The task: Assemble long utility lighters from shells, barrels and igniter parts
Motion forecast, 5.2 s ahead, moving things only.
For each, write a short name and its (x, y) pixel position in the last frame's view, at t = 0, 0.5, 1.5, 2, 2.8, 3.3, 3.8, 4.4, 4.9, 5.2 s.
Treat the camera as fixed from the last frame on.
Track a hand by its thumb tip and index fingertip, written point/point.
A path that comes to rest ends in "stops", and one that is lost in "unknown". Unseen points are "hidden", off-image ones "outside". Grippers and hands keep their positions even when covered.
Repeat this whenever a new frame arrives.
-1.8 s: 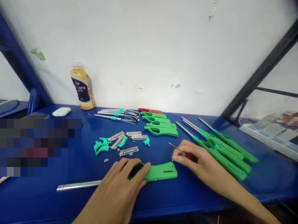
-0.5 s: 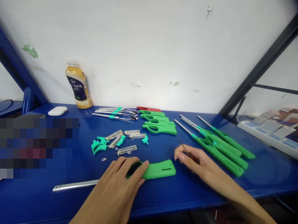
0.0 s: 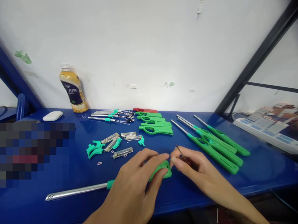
assembled green utility lighter: (114, 184) (121, 181) (126, 180) (127, 180) (127, 180) (127, 180) (125, 178) (122, 180) (122, 180) (117, 184)
purple-handled screwdriver: (186, 159) (189, 158) (216, 151) (219, 155) (211, 154) (208, 151) (192, 152) (189, 148) (185, 146) (184, 150)
tiny screw: (170, 161) (177, 159) (170, 157) (173, 162) (174, 162) (174, 162) hidden hidden hidden (179, 164)
left hand: (159, 166)/(171, 156) (170, 156)/(177, 164) (165, 159)/(173, 153) (167, 160)/(175, 163) (168, 161)/(175, 162) (168, 162)/(176, 160) (169, 160)/(175, 169) (168, 162)/(173, 162) (168, 165)/(171, 161) (149, 178)/(162, 168)
right hand: (171, 159)/(175, 169) (176, 156)/(177, 168) (221, 152)/(219, 150) (219, 151)/(220, 150) (208, 151)/(212, 148) (208, 151)/(220, 133) (188, 155)/(185, 140) (185, 151)/(179, 135) (181, 148)/(177, 131) (184, 147)/(180, 132)

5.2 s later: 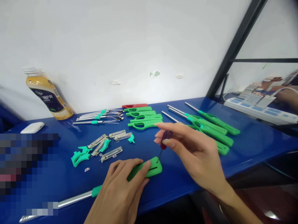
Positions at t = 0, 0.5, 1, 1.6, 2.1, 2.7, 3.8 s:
purple-handled screwdriver: (163, 144) (156, 146) (157, 149) (156, 146) (156, 149) (156, 148) (157, 147)
tiny screw: (158, 161) (150, 163) (149, 164) (147, 165) hidden hidden hidden
left hand: (139, 176)/(151, 163) (138, 179)/(151, 163) (139, 179)/(150, 163) (138, 180)/(151, 163) (138, 180)/(150, 163) (135, 182)/(150, 164) (138, 179)/(150, 163)
right hand: (165, 140)/(156, 125) (159, 144)/(147, 129) (161, 145)/(145, 133) (161, 141)/(148, 127) (157, 146)/(147, 133) (161, 142)/(146, 126) (159, 147)/(152, 136)

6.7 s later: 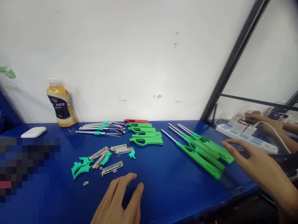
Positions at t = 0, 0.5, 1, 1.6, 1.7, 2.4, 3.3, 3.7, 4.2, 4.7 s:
purple-handled screwdriver: (243, 151) hidden hidden hidden hidden hidden (185, 202) stops
green shell cover half: (147, 140) (147, 140) (151, 146) (159, 155) stops
green hollow shell half: hidden hidden (152, 148) (161, 170) (161, 170) (165, 184) (146, 199) stops
metal barrel with igniter wires: (97, 133) (97, 133) (97, 133) (97, 133) (97, 133) (99, 131) (98, 166) (96, 207) stops
right hand: (222, 143)/(220, 144) (157, 138)/(157, 133) (158, 148)/(157, 143) (167, 157)/(164, 151) (164, 156)/(163, 147) (174, 186)/(167, 176) (160, 201)/(151, 188) (159, 200)/(151, 186) stops

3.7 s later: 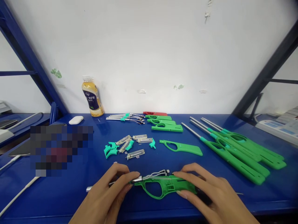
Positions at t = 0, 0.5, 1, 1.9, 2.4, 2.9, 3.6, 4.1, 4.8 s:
purple-handled screwdriver: (212, 197) (211, 195) (210, 196) (209, 195) (203, 196) (203, 193) (203, 193) (205, 191) (204, 190)
teal plastic trigger: (152, 144) (152, 144) (152, 144) (152, 144) (152, 144) (152, 144) (152, 144) (152, 144) (151, 169)
left hand: (129, 187)/(138, 174) (129, 185)/(140, 174) (124, 182)/(140, 176) (131, 180)/(138, 169) (130, 181)/(133, 186) (132, 180)/(132, 190) (130, 180)/(135, 180) (148, 146)/(154, 139) (141, 163)/(146, 165)
right hand: (181, 189)/(173, 175) (182, 188)/(172, 174) (182, 189)/(172, 174) (184, 187)/(172, 171) (181, 189)/(174, 186) (177, 187)/(171, 187) stops

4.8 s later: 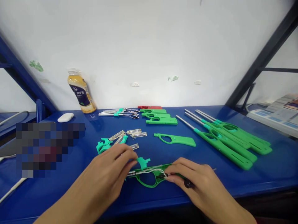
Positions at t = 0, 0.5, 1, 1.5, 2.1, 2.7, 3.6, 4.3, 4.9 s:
purple-handled screwdriver: (196, 180) (196, 180) (196, 180) (196, 180) (195, 181) (192, 176) (191, 178) (188, 180) (188, 178)
teal plastic trigger: (143, 163) (153, 177) (155, 176) (154, 175) (155, 175) (156, 173) (154, 172) stops
left hand: (133, 158)/(139, 160) (130, 182)/(149, 174) (131, 181)/(151, 172) (132, 178)/(150, 170) (137, 175)/(152, 170) (137, 170)/(152, 169) (138, 170)/(152, 168) (147, 175)/(154, 172) (146, 174)/(154, 173)
right hand: (169, 178)/(164, 177) (169, 178)/(165, 177) (170, 179)/(166, 180) (173, 177)/(167, 179) (176, 177)/(167, 180) (169, 178)/(166, 179) (166, 178)/(165, 179) (171, 174)/(163, 178) (167, 176)/(164, 180)

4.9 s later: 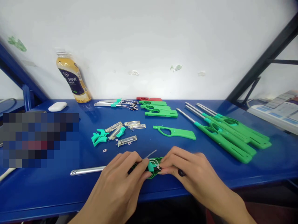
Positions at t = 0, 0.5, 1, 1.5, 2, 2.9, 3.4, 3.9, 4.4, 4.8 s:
purple-handled screwdriver: (187, 170) (187, 171) (187, 169) (188, 166) (188, 166) (193, 177) (193, 177) (193, 176) (203, 175) (210, 156)
metal barrel with igniter wires: (115, 167) (115, 168) (116, 169) (115, 172) (113, 176) (116, 173) (119, 168) stops
left hand: (144, 167)/(152, 165) (145, 167)/(151, 165) (146, 168)/(151, 163) (147, 169)/(152, 164) (150, 167)/(152, 163) (143, 168)/(152, 165) (126, 166)/(134, 162) (124, 165)/(138, 163) (122, 160)/(131, 153) (108, 143)/(114, 139)
right hand: (165, 168)/(162, 172) (169, 167)/(164, 171) (163, 166)/(162, 172) (160, 168)/(161, 174) (164, 166)/(162, 168) (166, 174)/(162, 174) (167, 174)/(163, 173) (166, 173)/(163, 172) (178, 163)/(172, 160) (189, 151)/(182, 142)

